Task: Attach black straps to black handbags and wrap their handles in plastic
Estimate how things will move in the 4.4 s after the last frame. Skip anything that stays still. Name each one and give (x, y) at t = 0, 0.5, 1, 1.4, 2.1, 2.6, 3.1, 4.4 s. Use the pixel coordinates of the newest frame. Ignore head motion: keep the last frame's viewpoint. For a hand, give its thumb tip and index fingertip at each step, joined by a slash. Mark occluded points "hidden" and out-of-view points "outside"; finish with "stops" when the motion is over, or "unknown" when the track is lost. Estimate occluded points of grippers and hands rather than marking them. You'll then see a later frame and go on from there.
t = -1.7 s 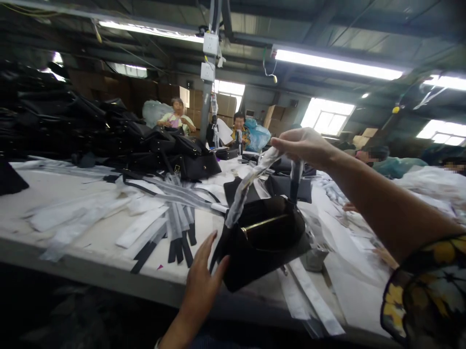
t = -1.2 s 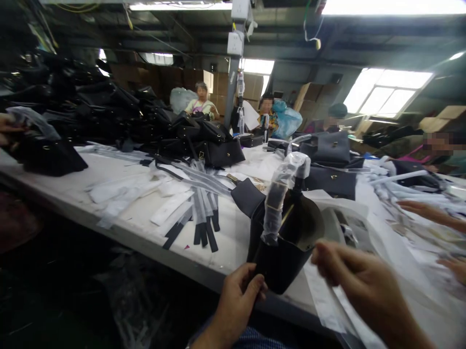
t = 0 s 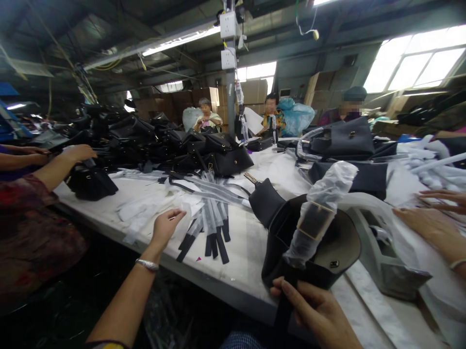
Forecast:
black handbag with plastic-wrapped handle and open flap: (307, 240) (312, 243) (316, 247) (314, 246) (304, 244) (303, 245) (314, 246) (317, 245)
clear plastic strap sleeve: hidden (191, 215) (269, 326) (261, 319) (251, 340) (254, 338) (274, 327) (296, 303)
left hand: (155, 216)/(154, 219) (163, 210)/(162, 209) (241, 323)/(243, 319) (233, 306)/(231, 314) outside (219, 348)/(219, 340) (247, 294)/(250, 298) (256, 295)/(259, 285)
right hand: (254, 293)/(243, 295) (254, 290)/(243, 293) (255, 292)/(245, 303) (254, 289)/(243, 293) (262, 278)/(249, 273) (254, 280)/(243, 276) (261, 284)/(256, 315) (262, 272)/(269, 305)

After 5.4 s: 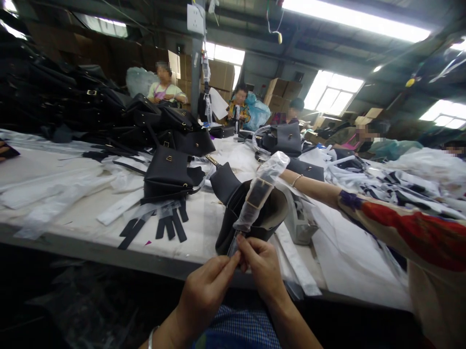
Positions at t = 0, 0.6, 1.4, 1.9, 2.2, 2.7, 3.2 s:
black handbag with plastic-wrapped handle and open flap: (250, 215) (253, 219) (254, 228) (252, 230) (252, 230) (256, 223) (253, 222)
clear plastic strap sleeve: (234, 252) (229, 267) (226, 261) (226, 260) (225, 262) (229, 259) (232, 260)
left hand: (201, 281)/(216, 263) (207, 256)/(210, 258) (207, 261)/(199, 257) (207, 260)/(199, 258) (206, 261)/(197, 257) (206, 262)/(202, 257) (205, 262)/(202, 280)
right hand: (211, 240)/(213, 266) (213, 237)/(215, 262) (277, 216)/(279, 225) (299, 222)/(293, 228) (289, 243)/(288, 252) (208, 253)/(207, 265) (209, 262)/(205, 265)

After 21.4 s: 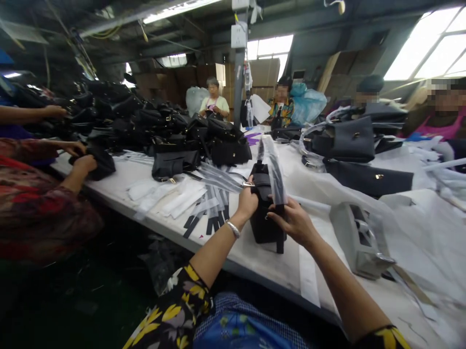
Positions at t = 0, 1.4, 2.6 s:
black handbag with gold clasp: (266, 206) (263, 226) (262, 226)
clear plastic strap sleeve: hidden (243, 278) (235, 305)
left hand: (232, 195)/(236, 178) (221, 261)/(221, 256) (214, 314)/(214, 304)
right hand: (243, 219)/(243, 215) (250, 270)/(250, 267) (230, 278)/(228, 300)

